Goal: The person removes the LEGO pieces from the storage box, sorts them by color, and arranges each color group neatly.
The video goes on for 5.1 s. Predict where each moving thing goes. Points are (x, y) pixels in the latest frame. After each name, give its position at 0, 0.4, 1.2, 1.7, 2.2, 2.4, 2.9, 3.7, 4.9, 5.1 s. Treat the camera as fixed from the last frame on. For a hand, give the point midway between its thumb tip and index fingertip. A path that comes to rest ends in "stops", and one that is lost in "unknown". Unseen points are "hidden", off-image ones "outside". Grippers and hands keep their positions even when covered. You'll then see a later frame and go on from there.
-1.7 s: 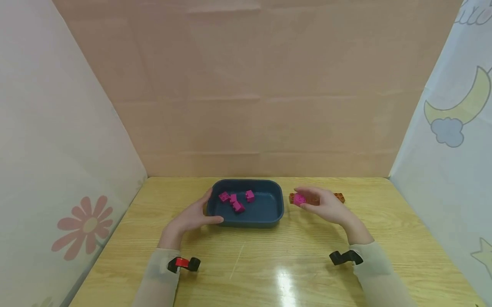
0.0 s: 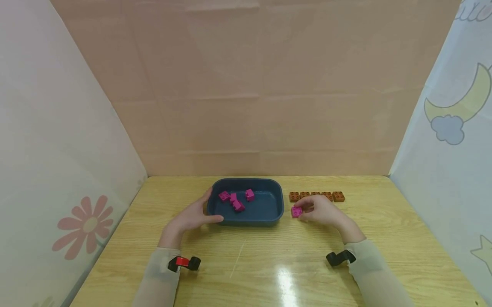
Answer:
right hand: (301, 216) (302, 215) (301, 215) (301, 215) (305, 210) (303, 203) (261, 195) (249, 192) (250, 197) (250, 197)

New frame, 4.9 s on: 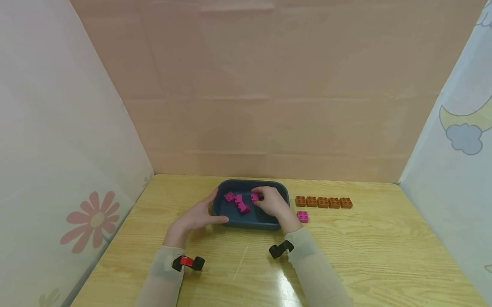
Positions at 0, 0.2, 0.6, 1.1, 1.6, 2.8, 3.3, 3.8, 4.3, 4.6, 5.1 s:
magenta LEGO brick: (254, 197) (254, 197) (254, 198) (253, 196) (251, 197) (271, 189) (300, 199) (313, 203) (318, 207) (316, 213) (315, 217)
right hand: (256, 199) (255, 199) (255, 200) (253, 199) (251, 201) (273, 192) (303, 201) (320, 204) (324, 210) (321, 215) (320, 219)

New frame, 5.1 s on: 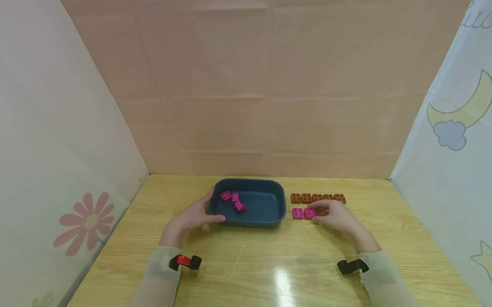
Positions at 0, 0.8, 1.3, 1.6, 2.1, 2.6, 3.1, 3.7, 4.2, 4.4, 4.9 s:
right hand: (315, 215) (315, 215) (319, 210) (315, 206) (278, 198) (241, 201) (239, 206) stops

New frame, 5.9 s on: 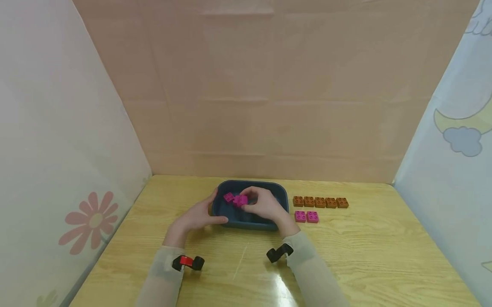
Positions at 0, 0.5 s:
magenta LEGO brick: (243, 200) (251, 194)
right hand: (244, 204) (253, 197)

